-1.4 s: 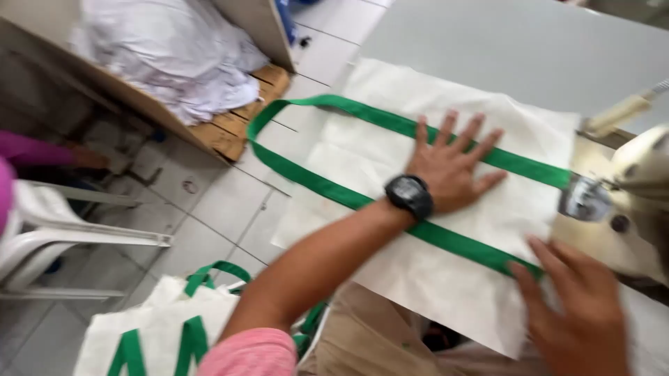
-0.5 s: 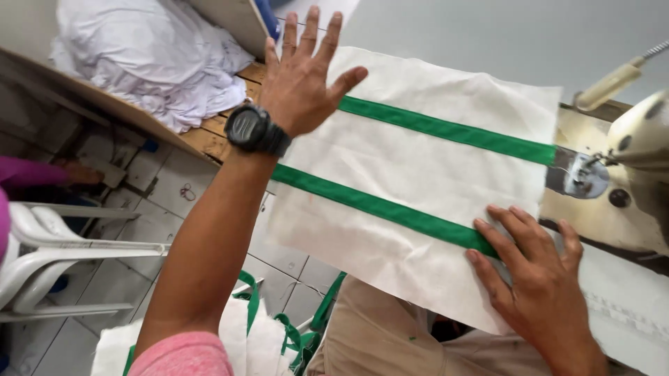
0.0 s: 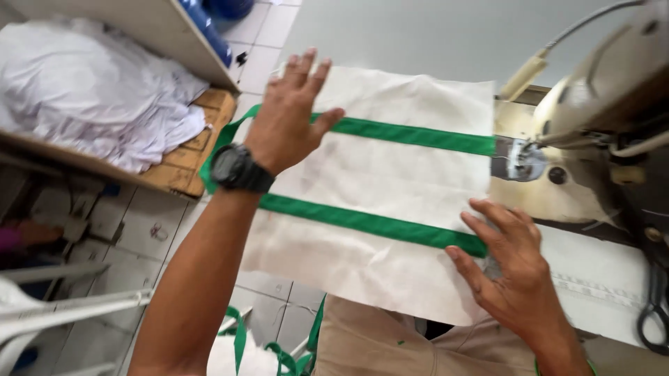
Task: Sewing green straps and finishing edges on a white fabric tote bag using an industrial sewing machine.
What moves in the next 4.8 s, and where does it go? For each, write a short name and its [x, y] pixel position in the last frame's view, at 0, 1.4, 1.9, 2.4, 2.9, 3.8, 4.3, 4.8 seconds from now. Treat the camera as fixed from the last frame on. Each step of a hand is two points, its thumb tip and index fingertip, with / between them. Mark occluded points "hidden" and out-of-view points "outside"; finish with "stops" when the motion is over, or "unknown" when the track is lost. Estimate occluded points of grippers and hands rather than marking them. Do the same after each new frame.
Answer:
cream fabric panel: hidden hidden hidden outside outside outside [537, 297] [339, 132]
left hand: [342, 113]/[328, 58] [568, 235]/[594, 226] [488, 142]/[491, 100] [396, 84]/[406, 91] unknown
right hand: [452, 252]/[465, 217] [601, 273]/[605, 268] [576, 314]/[593, 301] outside outside outside outside [503, 14]/[501, 15]

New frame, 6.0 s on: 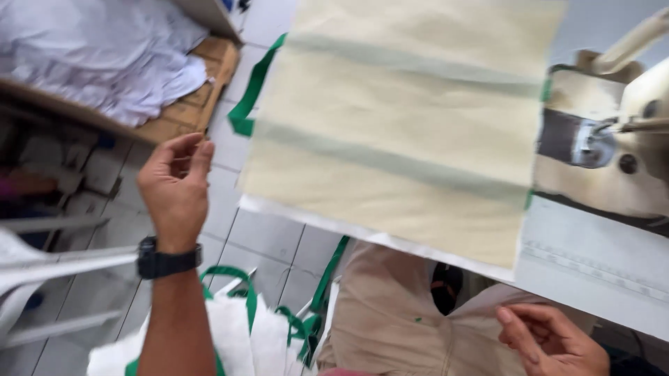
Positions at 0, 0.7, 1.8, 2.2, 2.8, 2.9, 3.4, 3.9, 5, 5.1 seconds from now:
cream fabric panel: [402, 115] [387, 113] [397, 117] [396, 113] [398, 124] [401, 122] [409, 126] [396, 129] [406, 124] [406, 124]
left hand: [208, 143]/[200, 137] [233, 174]/[231, 202] [242, 180]/[237, 186] [238, 186]/[233, 193] [236, 185]/[228, 189] [225, 172]/[215, 175] [514, 76]/[523, 62] [539, 84]/[548, 43] [482, 2]/outside outside
right hand: [503, 306]/[506, 309] [510, 297]/[488, 299] [498, 254]/[510, 256] [503, 269]/[516, 271] [506, 278]/[513, 278] [516, 280]/[520, 279] [520, 252]/[530, 244] [504, 249]/[518, 250] [498, 241]/[504, 241] [493, 241]/[500, 240]

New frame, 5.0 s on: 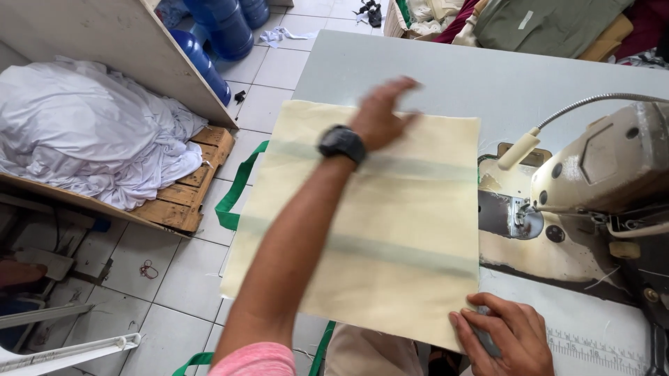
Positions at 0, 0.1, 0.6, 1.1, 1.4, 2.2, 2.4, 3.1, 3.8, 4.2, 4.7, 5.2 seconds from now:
white tote bag panel with green straps: [235, 193] [235, 193] [235, 193] [235, 193] [235, 193] [235, 193] [235, 193] [235, 193] [235, 193] [324, 179] [264, 215] [159, 280]
cream fabric panel: [366, 214] [366, 214] [364, 214] [367, 209] [363, 213] [345, 207] [362, 220] [406, 312] [411, 311] [419, 290] [415, 280] [356, 219]
left hand: [418, 113]/[419, 85] [341, 94]/[338, 75] [284, 107]/[279, 113] [223, 124]/[214, 131] [230, 152]/[221, 156] [255, 185]/[242, 188] [250, 198]/[232, 183] [473, 273]/[487, 234] [466, 204]/[469, 177] [360, 123]/[352, 110] unknown
right hand: [455, 315]/[460, 314] [451, 316]/[457, 314] [451, 317]/[458, 312] [455, 309]/[467, 307] [452, 314]/[463, 316] outside/[492, 370] [450, 352]/[458, 348] outside outside outside/[470, 359] [417, 372]/[434, 340] outside

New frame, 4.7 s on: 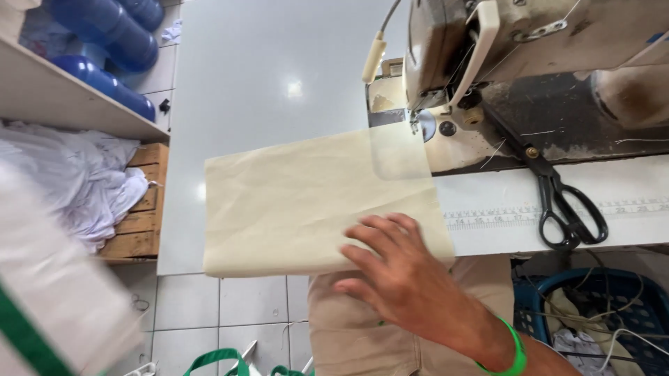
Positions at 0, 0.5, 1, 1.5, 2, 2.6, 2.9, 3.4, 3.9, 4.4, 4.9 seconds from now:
white tote bag panel with green straps: [185, 202] [82, 289] [316, 233] [319, 246] [311, 260] [318, 264] [316, 265] [316, 262] [309, 262] [309, 259] [315, 246]
cream fabric panel: [324, 209] [248, 172] [248, 172] [248, 172] [248, 172] [248, 172] [248, 172] [248, 172] [248, 172] [248, 172] [265, 181]
right hand: [333, 284]/[340, 252] outside [407, 269]/[395, 258] [407, 272]/[397, 259] [402, 283]/[391, 251] [402, 276]/[430, 302] [390, 322]/[399, 283] [389, 285]/[385, 280] [378, 273]/[384, 303] [393, 280]/[372, 296] [444, 206]/[426, 189]

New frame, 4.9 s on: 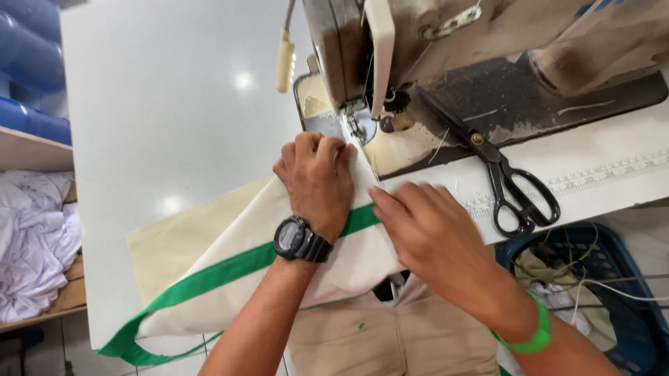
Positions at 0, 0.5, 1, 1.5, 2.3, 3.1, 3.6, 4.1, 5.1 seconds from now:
white tote bag panel with green straps: [272, 277] [286, 267] [301, 256] [308, 250] [308, 252] [303, 244] [310, 254] [298, 259] [291, 254]
cream fabric panel: [183, 235] [181, 236] [193, 226] [200, 219] [194, 219] [190, 208] [192, 217] [180, 210] [180, 210]
left hand: [348, 150]/[342, 153] [351, 147]/[341, 149] [344, 151]/[334, 157] [343, 148]/[339, 151] [342, 147]/[340, 149] [340, 135]/[336, 138] [359, 157]/[346, 132] [366, 171]/[344, 131] [369, 173]/[346, 128]
right hand: [398, 215]/[377, 201] [360, 178]/[359, 163] [365, 177]/[362, 160] [369, 178]/[365, 159] [364, 183]/[369, 166] [352, 191]/[367, 149] [354, 194]/[366, 153] unknown

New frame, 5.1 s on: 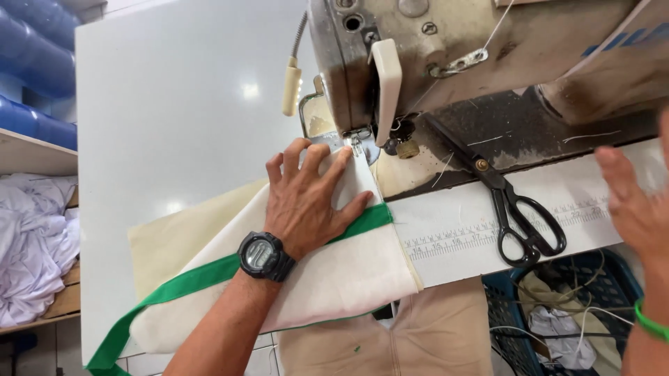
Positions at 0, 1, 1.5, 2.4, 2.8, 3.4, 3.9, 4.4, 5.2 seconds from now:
white tote bag panel with green straps: [287, 277] [242, 280] [250, 274] [259, 279] [263, 283] [268, 284] [269, 284] [264, 287] [260, 279]
left hand: [368, 196]/[346, 151] [196, 247]/[136, 197] [222, 327]/[179, 306] [387, 372]/[381, 345] [357, 231]/[346, 211] [344, 207]/[357, 192] [354, 218]/[353, 212] [360, 217]/[358, 202] [361, 216]/[360, 200]
right hand: [607, 173]/[628, 148] [362, 344]/[354, 326] [380, 359]/[374, 341] [386, 374]/outside outside outside outside outside [389, 293]/[401, 288]

